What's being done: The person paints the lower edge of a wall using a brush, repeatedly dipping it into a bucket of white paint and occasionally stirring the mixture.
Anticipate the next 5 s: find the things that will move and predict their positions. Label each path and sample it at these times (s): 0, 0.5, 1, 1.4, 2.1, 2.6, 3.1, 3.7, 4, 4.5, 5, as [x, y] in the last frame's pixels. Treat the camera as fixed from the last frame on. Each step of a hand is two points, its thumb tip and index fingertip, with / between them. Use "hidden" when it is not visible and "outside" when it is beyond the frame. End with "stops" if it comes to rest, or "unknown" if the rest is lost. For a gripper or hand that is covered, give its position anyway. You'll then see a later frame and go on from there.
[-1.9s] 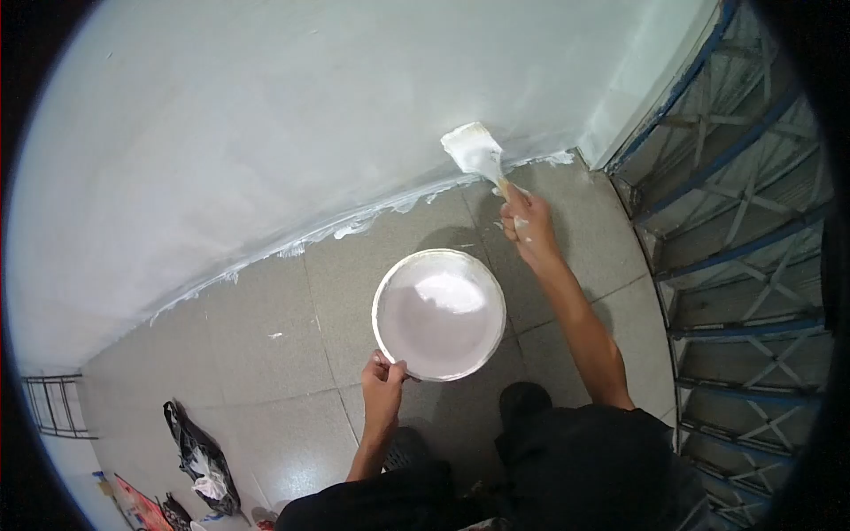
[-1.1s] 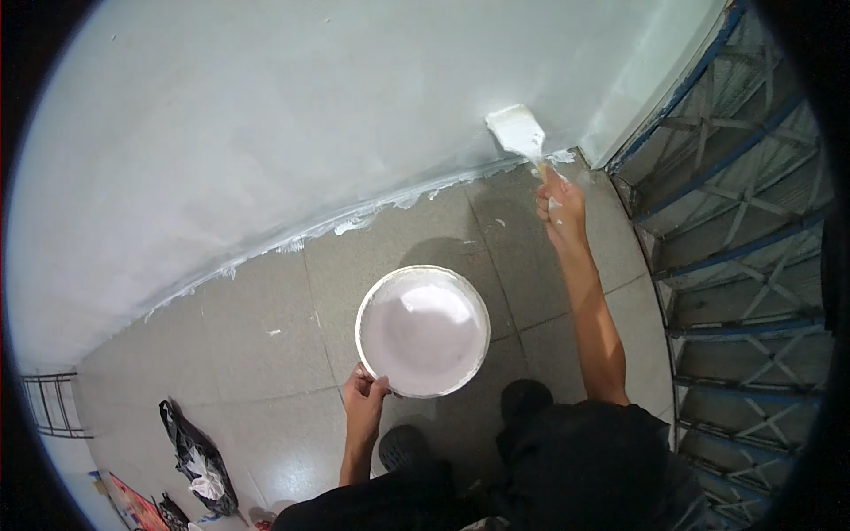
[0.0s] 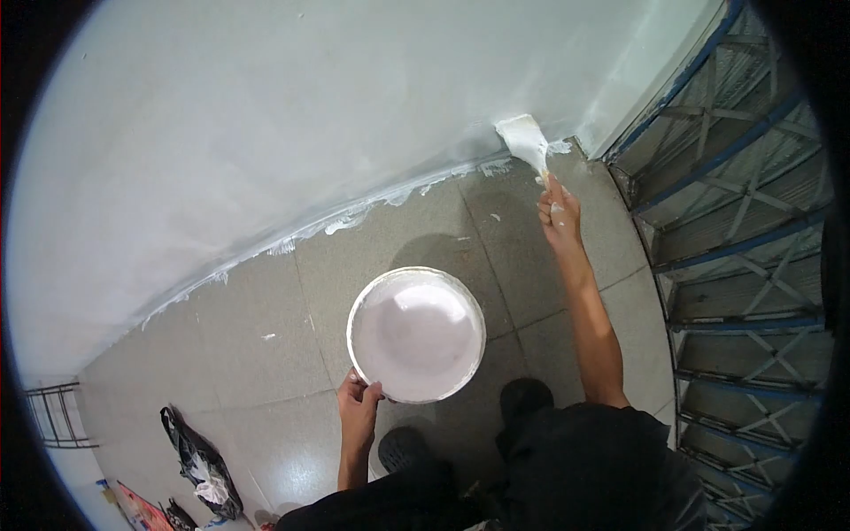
paint-covered flat brush: [529, 145] [520, 155] [533, 170] [547, 144] [545, 144] [536, 171] [547, 128] [535, 176] [564, 164] [592, 133] [572, 152]
right hand: [552, 178]/[546, 187] [542, 189]/[537, 200] [546, 189]/[542, 200] [567, 147]/[561, 158] [561, 177]/[555, 190] [552, 187]/[548, 201] [569, 168]/[562, 182] [549, 201]/[545, 214] [574, 177]/[572, 188] [609, 165]/[600, 172] [582, 178]/[575, 189]

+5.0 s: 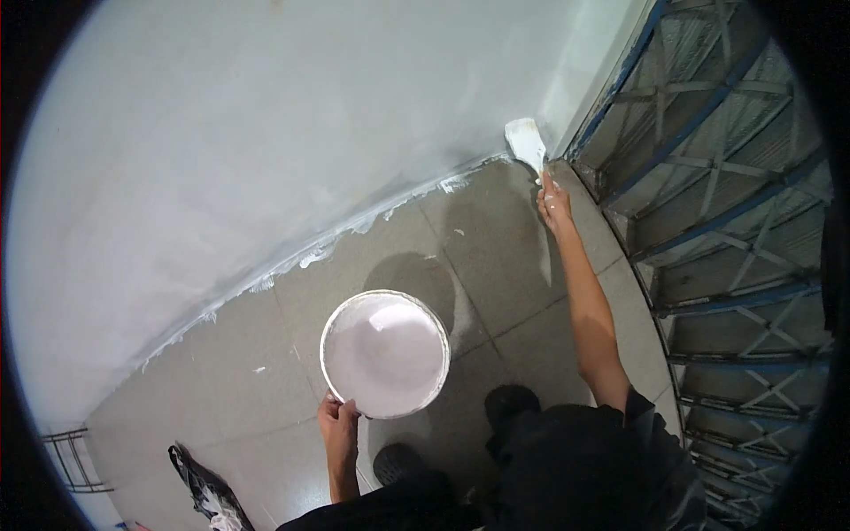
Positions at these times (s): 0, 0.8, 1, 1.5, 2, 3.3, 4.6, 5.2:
paint-covered flat brush: [530, 147] [536, 142] [553, 124] [538, 159] [549, 138] [471, 174] [481, 164] [445, 197]
right hand: [544, 172]/[539, 184] [556, 156]/[551, 166] [571, 156]/[561, 163] [554, 177]/[549, 191] [570, 149]/[563, 160] [498, 195]/[495, 210] [506, 189]/[502, 206] [464, 218]/[461, 234]

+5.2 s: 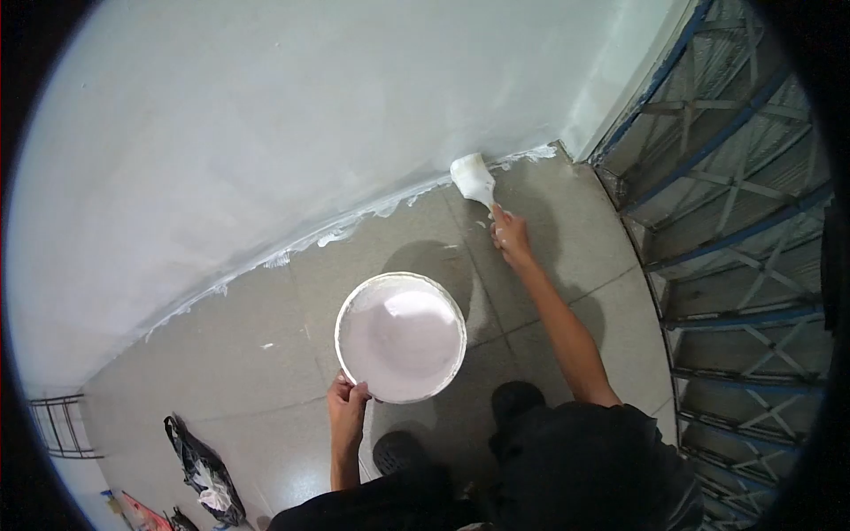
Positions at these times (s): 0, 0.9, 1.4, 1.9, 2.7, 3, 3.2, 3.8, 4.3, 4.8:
paint-covered flat brush: [477, 183] [471, 180] [470, 158] [455, 175] [454, 194] [461, 196] [453, 187] [476, 164] [446, 346] [388, 334]
left hand: [363, 382]/[363, 373] [365, 383]/[367, 372] [369, 382]/[369, 377] [372, 381]/[371, 380] [371, 383]/[374, 373] [374, 382]/[372, 381] [375, 382]/[372, 381] [369, 386]/[363, 393] [364, 371]/[361, 381] [359, 374]/[357, 383]
right hand: [494, 206]/[490, 222] [486, 179]/[484, 186] [496, 165]/[492, 176] [480, 205]/[477, 224] [471, 208]/[468, 223] [476, 201]/[474, 216] [465, 190]/[463, 202] [513, 196]/[509, 215] [504, 332]/[520, 319] [419, 347]/[419, 342]

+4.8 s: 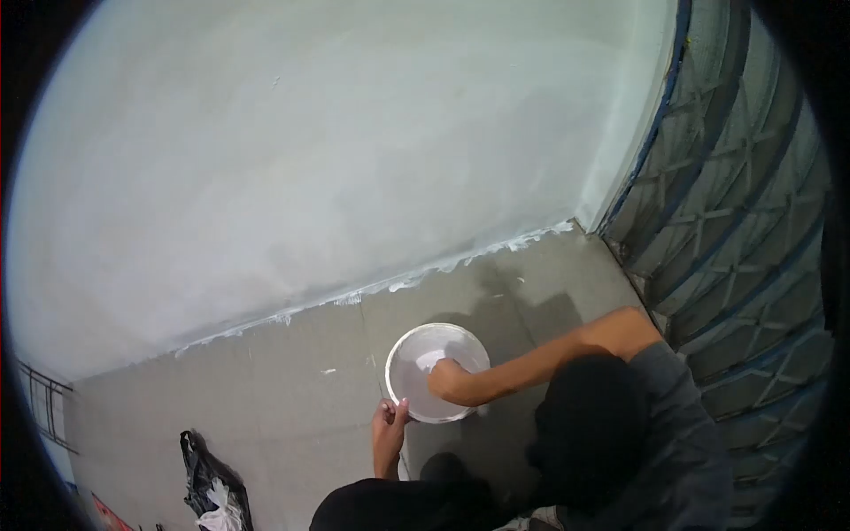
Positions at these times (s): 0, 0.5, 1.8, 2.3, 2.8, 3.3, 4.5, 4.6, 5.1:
paint-covered flat brush: [428, 376] [424, 385] [435, 374] [444, 359] [432, 370] [470, 323] [472, 227] [472, 222] [467, 229]
white plastic paint bucket: [437, 370] [434, 374] [431, 350] [434, 359] [434, 355] [421, 347] [429, 344] stops
left hand: [402, 403]/[399, 411] [398, 404]/[396, 411] [400, 374]/[392, 379] [417, 388]/[402, 387] [410, 380]/[400, 384] [385, 368]/[380, 376] [402, 374]/[399, 380] stops
right hand: [452, 387]/[452, 384] [441, 395]/[444, 392] [466, 371]/[472, 368] [469, 370]/[472, 368] [459, 364]/[460, 362] [516, 322]/[525, 340] [488, 233]/[489, 245] [489, 232]/[490, 244] [483, 253]/[482, 267]

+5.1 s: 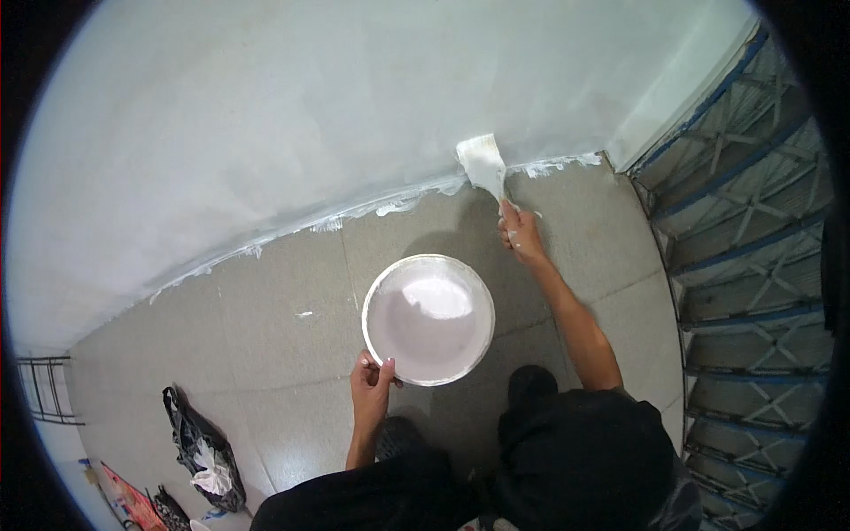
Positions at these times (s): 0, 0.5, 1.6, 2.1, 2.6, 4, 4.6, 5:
paint-covered flat brush: [486, 169] [480, 188] [479, 153] [464, 191] [476, 176] [414, 197] [501, 183] [474, 171]
white plastic paint bucket: [428, 320] [428, 320] [428, 320] [428, 321] [427, 321] [414, 332] stops
left hand: [390, 358]/[388, 363] [391, 359]/[388, 366] [392, 361]/[388, 366] [392, 360]/[388, 367] [390, 361]/[385, 368] [377, 371]/[372, 377] stops
right hand: [504, 202]/[500, 219] [494, 210]/[492, 224] [504, 194]/[501, 214] [478, 214]/[475, 228] [498, 191]/[492, 206] [421, 204]/[419, 217] [512, 191]/[510, 204] [479, 184]/[476, 200]

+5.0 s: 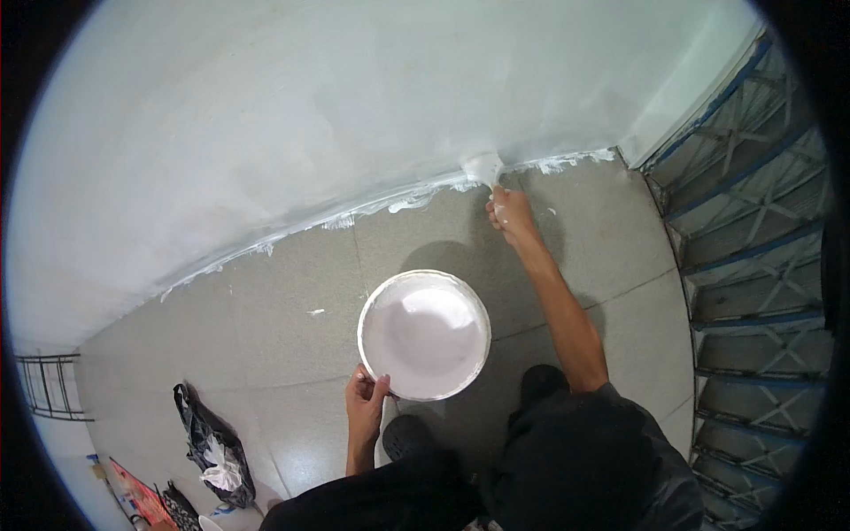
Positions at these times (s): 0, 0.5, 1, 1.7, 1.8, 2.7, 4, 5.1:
paint-covered flat brush: [486, 171] [525, 178] [500, 148] [493, 159] [502, 153] [490, 162] [452, 178] [448, 170]
white plastic paint bucket: [424, 335] [424, 335] [424, 334] [424, 334] [424, 334] [424, 334] [424, 334] [407, 347]
left hand: [386, 375]/[383, 377] [386, 374]/[383, 377] [386, 374]/[384, 375] [383, 373]/[384, 369] [384, 373]/[384, 368] [385, 374]/[384, 373] [385, 375]/[384, 372] [366, 383]/[358, 389]
right hand: [492, 185]/[489, 202] [531, 198]/[528, 217] [522, 185]/[518, 210] [511, 182]/[507, 204] [524, 188]/[517, 211] [516, 191]/[516, 213] [459, 182]/[459, 202] [486, 193]/[501, 194]

